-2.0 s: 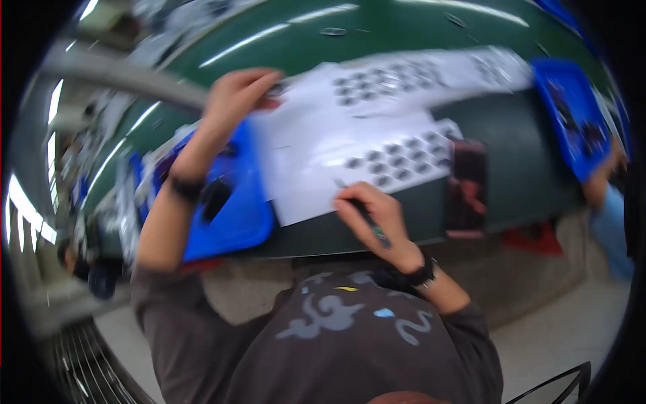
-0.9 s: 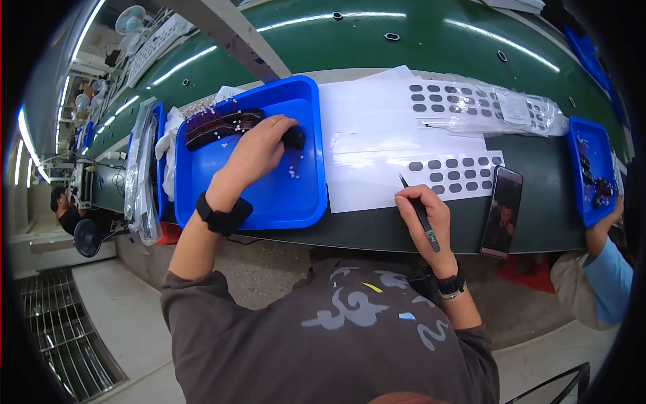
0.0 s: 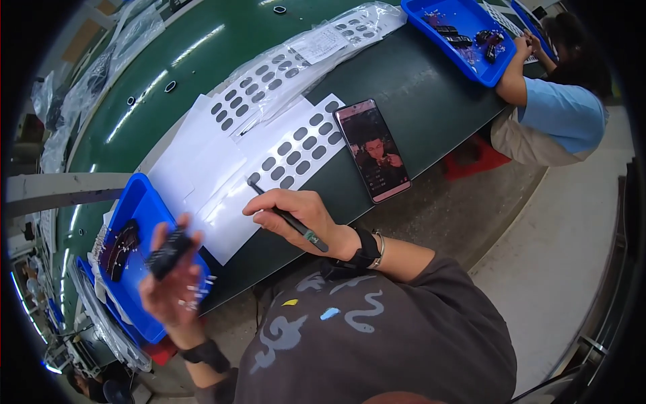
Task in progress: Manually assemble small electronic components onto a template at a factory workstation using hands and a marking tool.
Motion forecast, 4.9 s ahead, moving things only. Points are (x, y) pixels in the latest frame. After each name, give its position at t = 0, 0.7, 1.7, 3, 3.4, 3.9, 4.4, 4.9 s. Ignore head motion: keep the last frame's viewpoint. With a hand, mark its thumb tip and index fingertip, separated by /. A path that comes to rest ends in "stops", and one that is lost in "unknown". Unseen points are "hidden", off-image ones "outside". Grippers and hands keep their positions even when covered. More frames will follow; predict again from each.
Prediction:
black tweezers: (291, 219) (298, 213) (296, 211) (289, 143) (288, 146) (289, 150) (288, 168) (289, 159)
stack of black wired mini speakers: (170, 252) (240, 218) (243, 211) (226, 217) (231, 219) (234, 219) (232, 220) (237, 222)
left hand: (148, 275)/(164, 220) (256, 223)/(241, 192) (243, 216)/(235, 191) (254, 214)/(234, 193) (262, 218)/(246, 198) (266, 220)/(250, 201) (265, 217)/(251, 197) (269, 221)/(260, 195)
right hand: (257, 220)/(256, 212) (273, 216)/(272, 205) (271, 212)/(271, 202) (258, 160)/(268, 163) (256, 163)/(272, 165) (258, 164)/(271, 169) (275, 160)/(278, 178) (267, 162)/(277, 175)

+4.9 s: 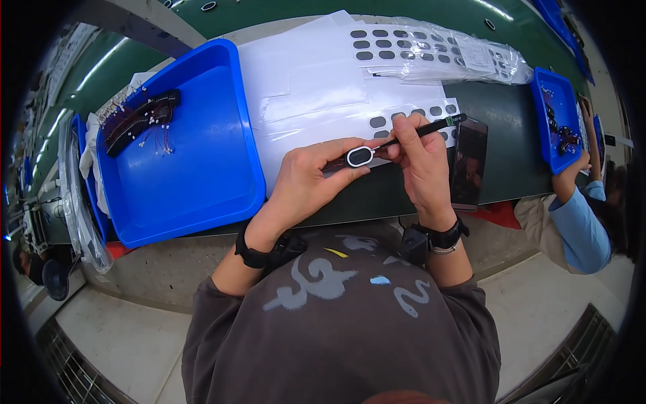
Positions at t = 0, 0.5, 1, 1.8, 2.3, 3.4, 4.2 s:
black tweezers: (421, 131) (421, 130) (421, 130) (422, 132) (398, 168) (426, 162) (437, 151)
black oval mini speaker: (359, 157) (360, 155) (360, 155) (360, 153) (367, 152) (135, 50) (135, 50)
left hand: (362, 173)/(364, 142) (359, 172)/(363, 143) (363, 170)/(365, 143) (361, 171)/(361, 141) (356, 164)/(361, 138) (359, 172)/(354, 144) (360, 160)/(360, 142)
right hand: (400, 119)/(398, 136) (397, 119)/(397, 136) (395, 119)/(397, 136) (396, 121)/(399, 139) (373, 163)/(378, 155) (397, 154)/(402, 135) (404, 138)/(409, 148)

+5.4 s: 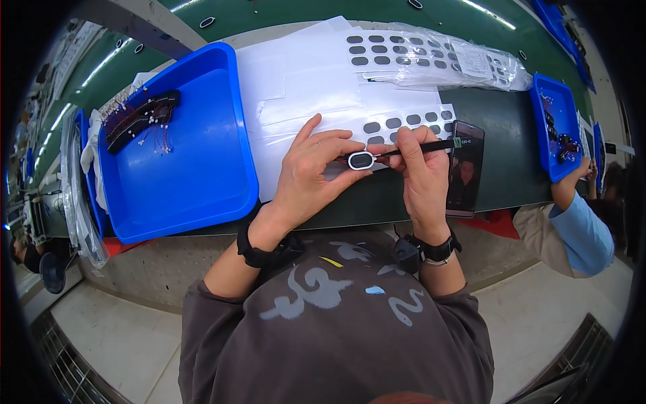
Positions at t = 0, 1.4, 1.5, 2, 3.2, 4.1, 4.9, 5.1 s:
right hand: (402, 133)/(401, 149) (399, 132)/(398, 148) (400, 133)/(398, 149) (413, 133)/(406, 149) (408, 134)/(404, 149) (413, 128)/(407, 144) stops

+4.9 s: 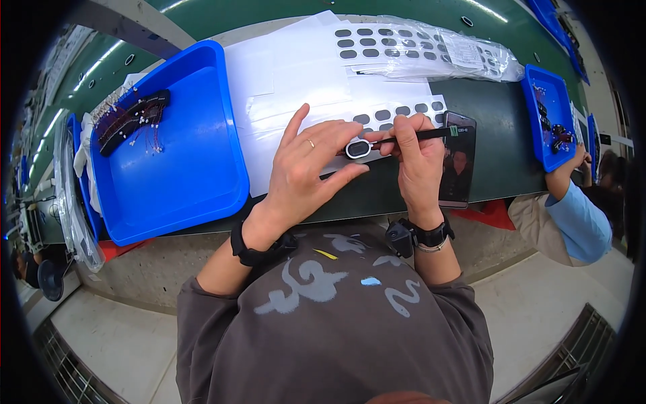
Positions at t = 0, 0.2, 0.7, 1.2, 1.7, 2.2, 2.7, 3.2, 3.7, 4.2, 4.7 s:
black tweezers: (420, 135) (420, 135) (419, 134) (431, 149) (404, 179) (403, 156) (394, 168) (405, 152) (427, 151) (422, 140) (423, 137)
black oval mini speaker: (357, 148) (359, 149) (356, 147) (360, 147) (336, 127) (336, 126) (351, 146) (353, 148) outside stops
left hand: (359, 165)/(358, 134) (351, 165)/(360, 137) (344, 161)/(361, 147) (338, 160)/(356, 146) (317, 127)/(322, 108) (308, 119)/(315, 110) (327, 142)/(334, 134) (331, 152)/(333, 144) outside (348, 164)/(354, 132) (346, 156)/(346, 133)
right hand: (401, 120)/(396, 136) (400, 119)/(396, 135) (400, 118)/(394, 136) (422, 135)/(418, 137) (371, 153)/(386, 147) (366, 138)/(382, 136) (355, 162)/(365, 156) (362, 145)/(372, 138) (427, 125)/(399, 120) (393, 128)/(393, 135) (393, 124)/(395, 133)

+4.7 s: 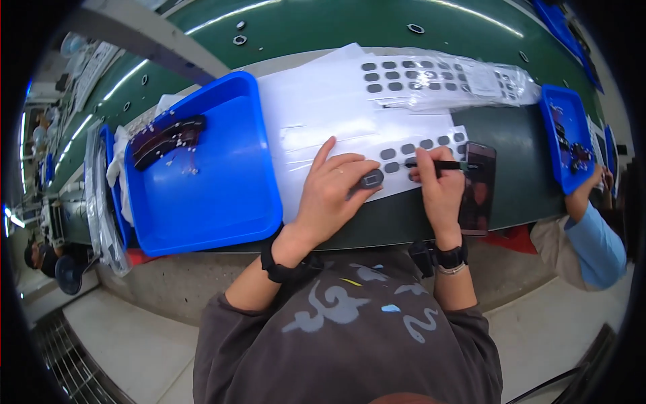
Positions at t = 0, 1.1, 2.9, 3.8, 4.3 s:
black tweezers: (442, 165) (434, 163) (433, 168) (436, 168) (437, 178)
right hand: (414, 153)/(417, 161) (426, 148)/(413, 162) (420, 154)/(412, 167) (422, 153)/(412, 166) (422, 164)/(413, 177)

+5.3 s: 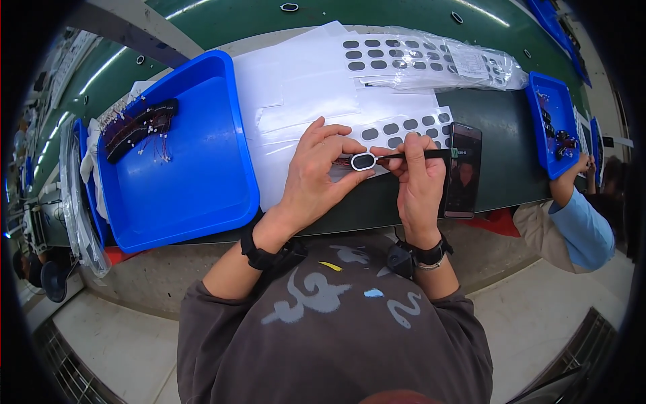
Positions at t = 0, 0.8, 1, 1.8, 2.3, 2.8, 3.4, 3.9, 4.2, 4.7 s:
black tweezers: (426, 154) (423, 154) (423, 154) (424, 152) (422, 151) (423, 151) (421, 154) (417, 180) (406, 172) (392, 184)
right hand: (413, 137)/(402, 153) (408, 139)/(399, 152) (413, 138)/(402, 151) (416, 134)/(405, 152) (412, 134)/(404, 152) (410, 136)/(402, 150) (409, 138)/(402, 154) (409, 158)/(400, 165) (389, 165)/(396, 156) (362, 175)/(376, 162)

